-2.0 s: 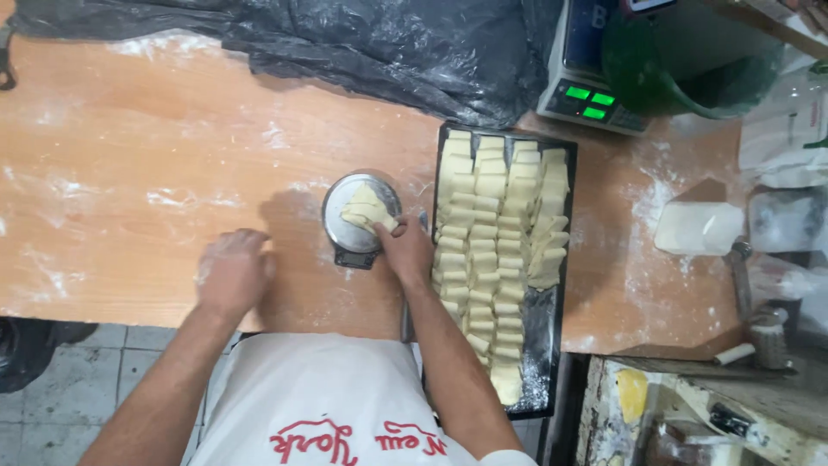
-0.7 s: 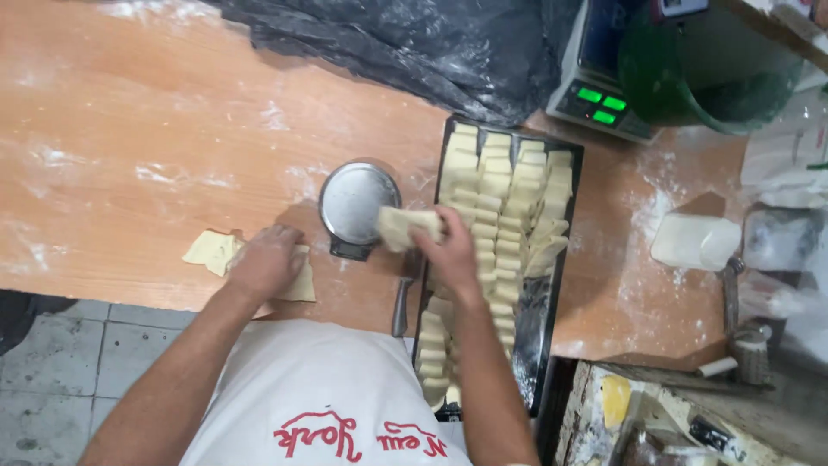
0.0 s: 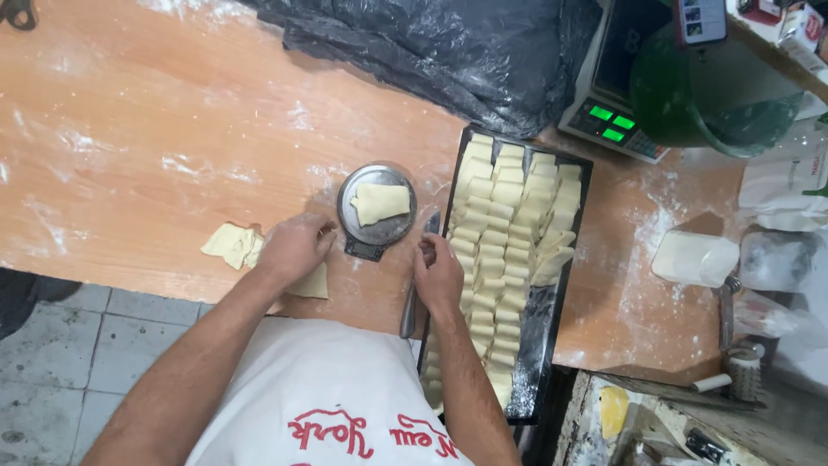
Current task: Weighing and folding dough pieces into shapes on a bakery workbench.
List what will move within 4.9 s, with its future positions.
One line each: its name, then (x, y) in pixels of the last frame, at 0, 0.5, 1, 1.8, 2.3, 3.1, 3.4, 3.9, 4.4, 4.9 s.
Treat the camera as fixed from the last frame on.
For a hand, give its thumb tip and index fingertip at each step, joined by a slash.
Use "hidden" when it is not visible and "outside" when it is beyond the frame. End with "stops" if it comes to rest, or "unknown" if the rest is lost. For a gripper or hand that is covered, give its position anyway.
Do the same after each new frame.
folded dough piece: (310, 281) (310, 281) (310, 281) (310, 281) (310, 281) (310, 281) (310, 281) (330, 282) (448, 299) (549, 308)
folded rectangular dough piece: (382, 202) (382, 202) (384, 202) (381, 193) (380, 202) (380, 204) (377, 205) (560, 304) (550, 285) (550, 285)
left hand: (333, 233)/(329, 226) (347, 218)/(343, 199) (357, 215)/(353, 204) (351, 244)/(356, 237) (350, 293)/(347, 284) (317, 260)/(315, 257) (314, 255)/(306, 232) (317, 269)/(311, 250) (427, 306)/(429, 284) (244, 256)/(207, 233)
right hand: (418, 250)/(425, 238) (420, 244)/(427, 232) (391, 223)/(394, 210) (357, 217)/(358, 196) (351, 306)/(352, 282) (400, 198)/(417, 189) (387, 214)/(403, 207) (570, 308)/(577, 297) (471, 321)/(476, 274) (538, 310)/(549, 305)

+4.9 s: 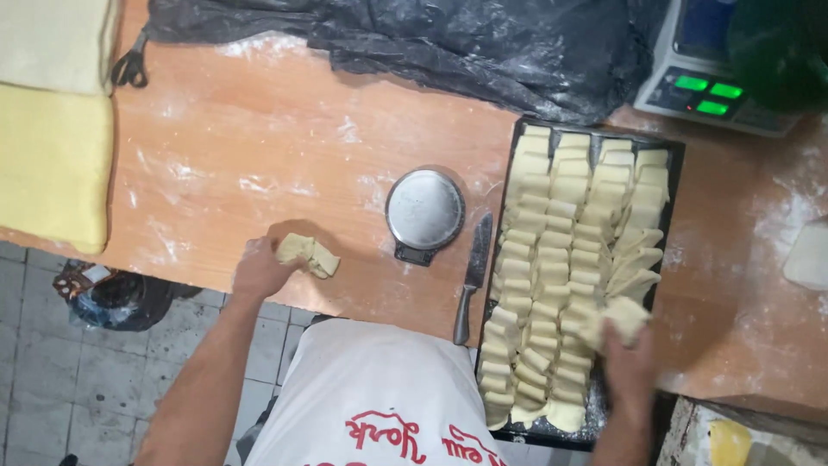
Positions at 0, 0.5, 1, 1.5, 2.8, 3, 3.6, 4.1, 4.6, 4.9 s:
folded dough piece: (622, 320) (659, 320) stops
bunch of dough scraps: (307, 254) (312, 260) (306, 257) (418, 209) (411, 210) (411, 210) (418, 208) (425, 213) (329, 247) (282, 246)
left hand: (302, 261)/(273, 241) (305, 266)/(290, 257) (303, 261)/(295, 253) (386, 208)/(390, 188) (325, 269)/(325, 251) (330, 254)/(333, 237) (388, 196)/(403, 166) (399, 203)/(409, 180) (314, 239)/(310, 227) (254, 235)/(246, 214)
right hand: (607, 321)/(624, 316) (403, 269)/(399, 249) (321, 268)/(328, 255) (440, 233)/(457, 210) (447, 268)/(458, 253) (447, 273)/(458, 259) (429, 228)/(450, 193) (417, 226)/(437, 192) (335, 258)/(337, 241) (326, 251)/(331, 243)

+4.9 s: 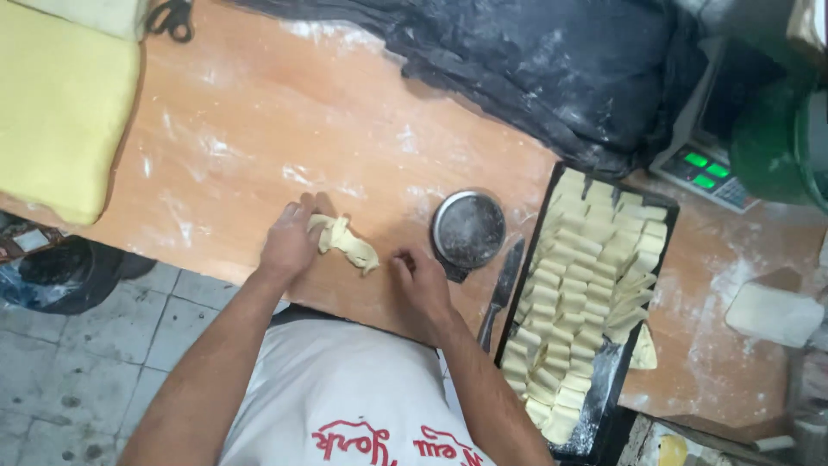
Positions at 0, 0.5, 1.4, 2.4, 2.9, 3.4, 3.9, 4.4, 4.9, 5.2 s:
bunch of dough scraps: (342, 241) (348, 233) (322, 220) (318, 216) (321, 213) (328, 219) (338, 225) (326, 218) (329, 220) (336, 221)
left hand: (321, 226)/(314, 201) (313, 211)/(313, 205) (299, 225)/(299, 223) (301, 219)/(303, 213) (306, 228)/(317, 208) (316, 238)/(326, 210) (324, 235)/(335, 215) (346, 235)/(352, 227) (356, 248)/(360, 236) (370, 249)/(376, 228)
right hand: (395, 255)/(398, 246) (397, 250)/(399, 243) (347, 238)/(339, 221) (323, 225)/(330, 216) (328, 224)/(336, 211) (340, 229)/(343, 218) (355, 238)/(351, 225) (368, 236)/(370, 228) (371, 233)/(374, 227) (383, 233)/(393, 232)

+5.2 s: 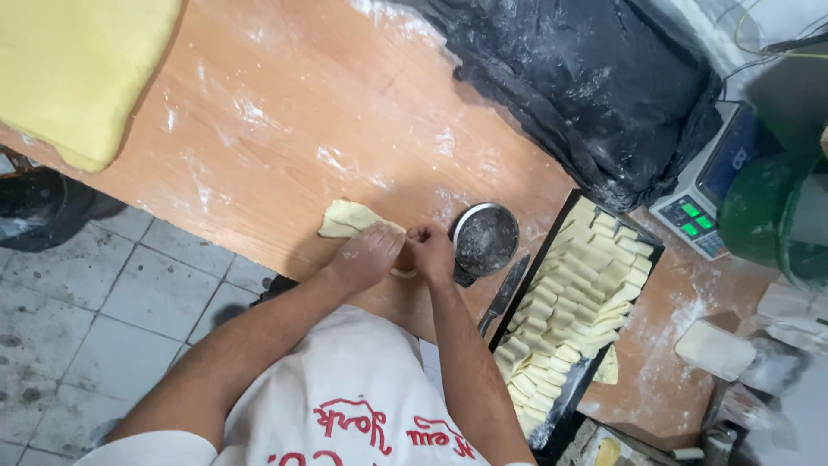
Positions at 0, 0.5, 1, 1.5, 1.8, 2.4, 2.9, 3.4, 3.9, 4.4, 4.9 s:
bunch of dough scraps: (360, 220) (364, 227) (351, 220) (352, 221) (365, 220) (363, 226) (377, 228) (401, 248) (456, 316) (564, 362) (612, 422)
left hand: (392, 253)/(399, 233) (381, 271)/(399, 246) (338, 224)/(332, 219) (329, 237)/(336, 220) (328, 220)/(335, 201) (344, 271)/(361, 222) (377, 254)/(381, 223) (404, 259)/(407, 244) (491, 275)/(484, 271) (610, 347)/(597, 329) (639, 400)/(622, 397)
right hand: (403, 237)/(411, 237) (409, 287)/(412, 282) (367, 239)/(367, 231) (370, 246)/(358, 233) (345, 258)/(340, 228) (375, 256)/(369, 230) (421, 261)/(419, 244) (395, 266)/(407, 231) (465, 320)/(447, 317) (561, 400)/(548, 391) (628, 442)/(626, 422)

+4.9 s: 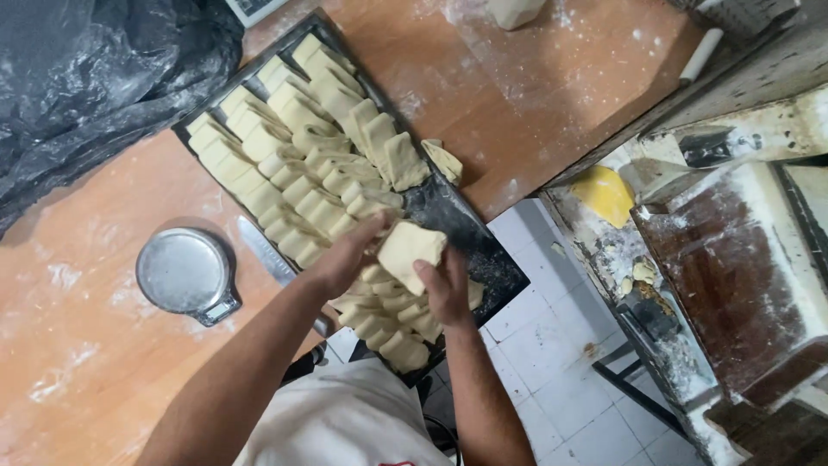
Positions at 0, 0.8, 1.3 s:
folded dough piece: (442, 160) (471, 151) (421, 200)
bunch of dough scraps: (411, 252) (420, 170) (405, 171)
left hand: (378, 214)/(398, 216) (408, 153)/(399, 137) (295, 261)/(296, 255)
right hand: (417, 264)/(412, 239) (467, 169)/(477, 158) (436, 219)/(421, 191)

